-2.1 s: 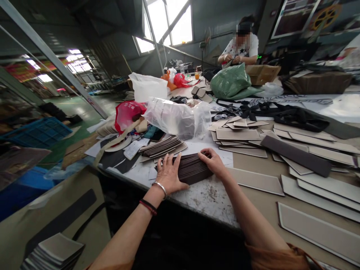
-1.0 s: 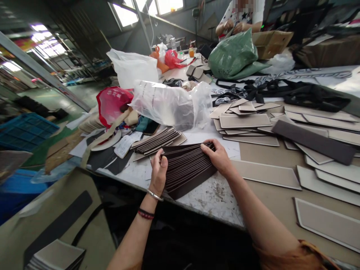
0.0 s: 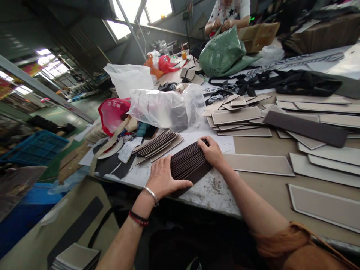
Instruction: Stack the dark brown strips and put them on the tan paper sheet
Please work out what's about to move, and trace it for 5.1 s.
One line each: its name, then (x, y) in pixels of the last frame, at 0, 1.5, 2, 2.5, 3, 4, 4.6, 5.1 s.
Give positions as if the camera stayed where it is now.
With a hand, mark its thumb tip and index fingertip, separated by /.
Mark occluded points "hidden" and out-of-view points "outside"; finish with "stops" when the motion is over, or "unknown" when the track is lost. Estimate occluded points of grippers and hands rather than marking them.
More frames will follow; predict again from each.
thick stack of dark brown strips: (187, 165) (186, 169) (187, 167) (192, 171) stops
left hand: (189, 182)/(172, 156) (183, 185)/(169, 160) (191, 182)/(178, 158) (194, 187)/(186, 160) stops
right hand: (199, 140)/(198, 142) (197, 141)/(195, 149) (200, 141)/(196, 151) (239, 176)/(231, 170) (229, 182)/(221, 169) (230, 183)/(223, 171) (232, 186)/(224, 175) (233, 180)/(226, 173)

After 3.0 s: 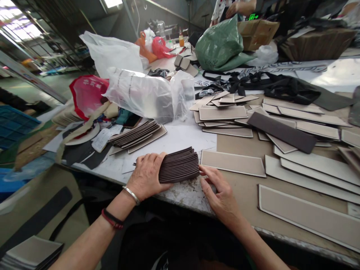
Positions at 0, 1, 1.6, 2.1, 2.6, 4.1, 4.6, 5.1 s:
right hand: (204, 180)/(198, 166) (205, 181)/(200, 168) (206, 184)/(200, 172) (208, 179)/(203, 170) (208, 169)/(201, 159) (203, 170)/(199, 162) stops

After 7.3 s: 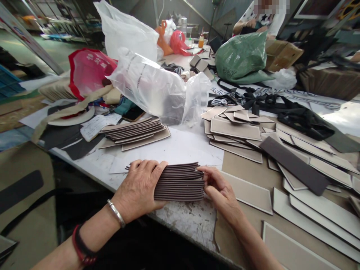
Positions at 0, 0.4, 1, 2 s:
right hand: (208, 188)/(197, 171) (209, 188)/(197, 172) (208, 188)/(196, 174) (225, 190)/(224, 173)

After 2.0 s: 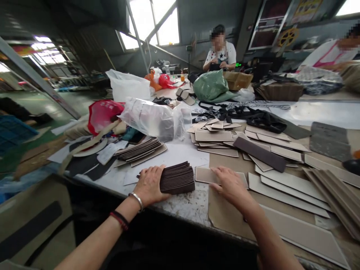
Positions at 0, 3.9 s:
left hand: (168, 193)/(165, 168) (141, 175)/(154, 167)
right hand: (211, 181)/(210, 169) (185, 192)/(192, 161)

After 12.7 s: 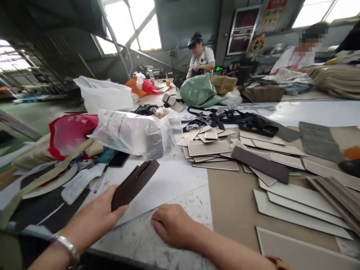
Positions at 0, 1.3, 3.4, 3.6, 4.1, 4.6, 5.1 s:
small stack of brown and beige strips: (130, 187) (139, 200) hidden (139, 200) (139, 197) (139, 198) (131, 204)
loose bunch of brown and beige strips: (209, 150) (206, 149) (208, 140) (199, 147) (205, 146) (165, 240) (134, 227)
left hand: (127, 205)/(124, 193) (139, 209)/(132, 198) unknown
right hand: (154, 224)/(156, 228) (209, 160)/(205, 146) (206, 141)/(201, 139) (194, 152)/(193, 147) (203, 151)/(201, 142) (185, 223)/(172, 220) (155, 222)/(140, 201)

